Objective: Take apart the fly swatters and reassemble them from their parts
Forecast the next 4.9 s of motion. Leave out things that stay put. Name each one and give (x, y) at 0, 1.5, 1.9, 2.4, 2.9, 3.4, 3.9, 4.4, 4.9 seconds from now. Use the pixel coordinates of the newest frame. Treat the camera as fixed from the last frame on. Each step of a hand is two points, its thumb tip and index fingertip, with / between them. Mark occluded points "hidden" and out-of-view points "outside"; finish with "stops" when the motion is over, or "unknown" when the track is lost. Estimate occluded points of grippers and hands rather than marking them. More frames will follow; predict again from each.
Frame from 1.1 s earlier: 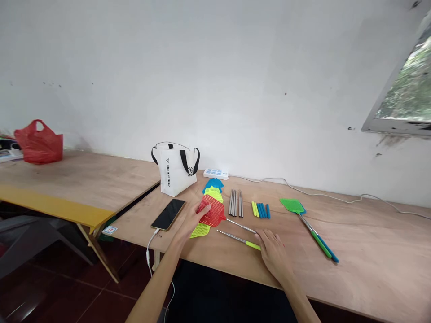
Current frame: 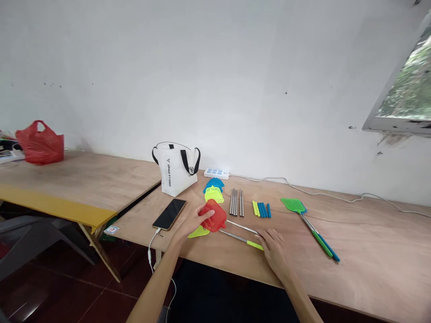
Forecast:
red fly swatter head: (213, 215) (215, 212) (227, 218) (230, 228) (228, 232) (219, 223) (213, 219) (213, 217) (215, 222)
yellow fly swatter head: (199, 230) (199, 230) (199, 230) (199, 230) (199, 230) (199, 230) (199, 230) (200, 226) (184, 216)
telescopic rod with red grip: (253, 231) (254, 233) (269, 245) (272, 247) (273, 250) (261, 240) (254, 232) stops
left hand: (217, 213)/(218, 210) (216, 206)/(216, 202) (227, 215)/(228, 208) (234, 220)/(231, 224) (238, 227)/(234, 229) (226, 214)/(221, 218) (215, 212)/(208, 205) (203, 231)/(201, 216) (190, 215)/(190, 199)
right hand: (258, 237)/(256, 235) (258, 239)/(253, 234) (257, 240)/(251, 234) (256, 243)/(251, 241) (258, 244)/(254, 246) (253, 240)/(249, 232) (262, 236)/(257, 231) (255, 238)/(253, 234) (252, 240)/(249, 239)

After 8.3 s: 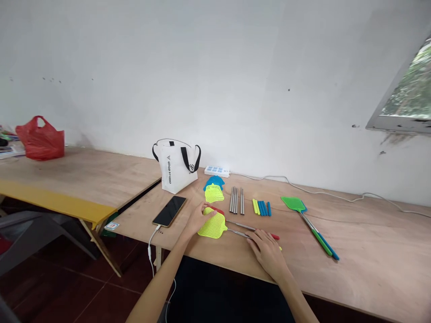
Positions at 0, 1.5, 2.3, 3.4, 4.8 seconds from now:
telescopic rod with yellow grip: (253, 239) (254, 241) (251, 234) (251, 233) (249, 228)
left hand: (216, 211)/(212, 208) (233, 233)/(233, 234) (238, 233)/(239, 232) (235, 234)/(242, 230) (241, 239)/(242, 238)

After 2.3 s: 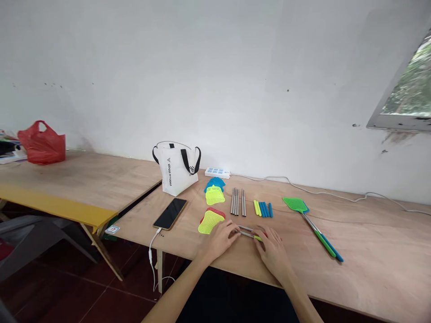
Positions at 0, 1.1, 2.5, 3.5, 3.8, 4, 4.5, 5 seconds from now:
right hand: (257, 239)/(252, 234) (250, 243)/(246, 244) (252, 242)/(247, 239) stops

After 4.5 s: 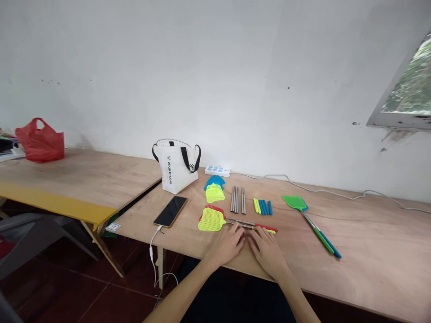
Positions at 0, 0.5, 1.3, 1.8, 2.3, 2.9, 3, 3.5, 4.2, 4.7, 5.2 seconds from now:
yellow fly swatter head: (211, 220) (211, 220) (212, 222) (207, 219) (208, 224) (191, 211) (191, 210) (208, 219) (202, 220) (194, 212) (213, 222)
telescopic rod with yellow grip: (250, 228) (250, 228) (254, 234) (253, 232) (251, 240) (262, 230) (262, 230) (248, 240) (258, 236) (261, 230) (252, 239)
left hand: (243, 238)/(243, 237) (243, 239)/(243, 237) (242, 235)/(244, 235) (239, 228)/(232, 230) (241, 237)/(231, 239) (224, 219)/(214, 224) (224, 219)/(214, 223) (246, 238)/(235, 238) (235, 231)/(224, 232) (228, 221)/(218, 225) (249, 239)/(238, 236)
right hand: (250, 238)/(247, 237) (251, 238)/(247, 235) (256, 235)/(253, 236) (258, 232)/(253, 234) (247, 240)/(252, 245) (285, 234)/(278, 235) (287, 234)/(280, 235) (249, 238)/(250, 247) (267, 238)/(268, 244) (283, 235)/(288, 247) (257, 238)/(257, 246)

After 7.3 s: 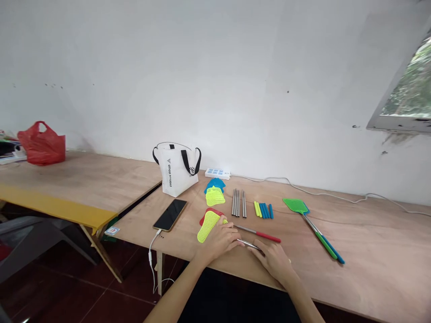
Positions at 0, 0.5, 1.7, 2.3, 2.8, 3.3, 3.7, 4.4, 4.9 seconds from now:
red fly swatter head: (211, 214) (211, 214) (211, 214) (211, 214) (211, 214) (211, 220) (216, 216) (219, 206) (208, 221)
yellow fly swatter head: (209, 226) (210, 232) (210, 232) (209, 233) (209, 233) (209, 234) (209, 232) (210, 228) (216, 233)
left hand: (247, 245)/(238, 244) (247, 248)/(238, 244) (247, 248)/(240, 244) (247, 248)/(239, 243) (248, 245)/(238, 243) (246, 245)/(240, 240) (247, 244)/(239, 242) (242, 234)/(240, 237) (241, 229)/(236, 231)
right hand: (250, 247)/(252, 250) (251, 247)/(253, 246) (252, 246)/(255, 250) (251, 245)/(253, 247) (254, 241)/(253, 242) (260, 236)/(261, 242) (265, 235)/(266, 240) (269, 232)/(268, 236) (263, 237)/(259, 236)

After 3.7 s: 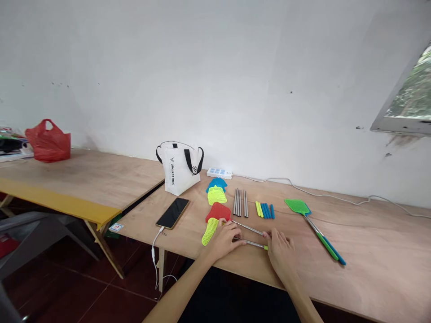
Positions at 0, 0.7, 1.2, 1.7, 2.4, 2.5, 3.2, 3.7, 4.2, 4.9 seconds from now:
red fly swatter head: (219, 214) (222, 204) (210, 218) (214, 217) (197, 213) (189, 211) (187, 214) (187, 213) (184, 211) (203, 220)
telescopic rod with red grip: (259, 233) (263, 228) (257, 233) (257, 242) (262, 229) (267, 226) (269, 230) (270, 228) (268, 227) (256, 237)
left hand: (248, 243)/(240, 241) (243, 233)/(241, 236) (243, 229)/(238, 230) (248, 236)/(241, 237) (232, 221)/(227, 226) (226, 218)/(220, 223) (226, 222)/(213, 226) (225, 218)/(214, 224) (224, 219)/(210, 222) (244, 233)/(231, 233)
right hand: (266, 234)/(267, 239) (270, 232)/(269, 236) (264, 236)/(260, 236) (252, 243)/(252, 245) (277, 237)/(272, 236) (290, 235)/(286, 233) (299, 233)/(302, 238) (300, 234)/(302, 236) (294, 234)/(294, 236) (261, 239)/(263, 242)

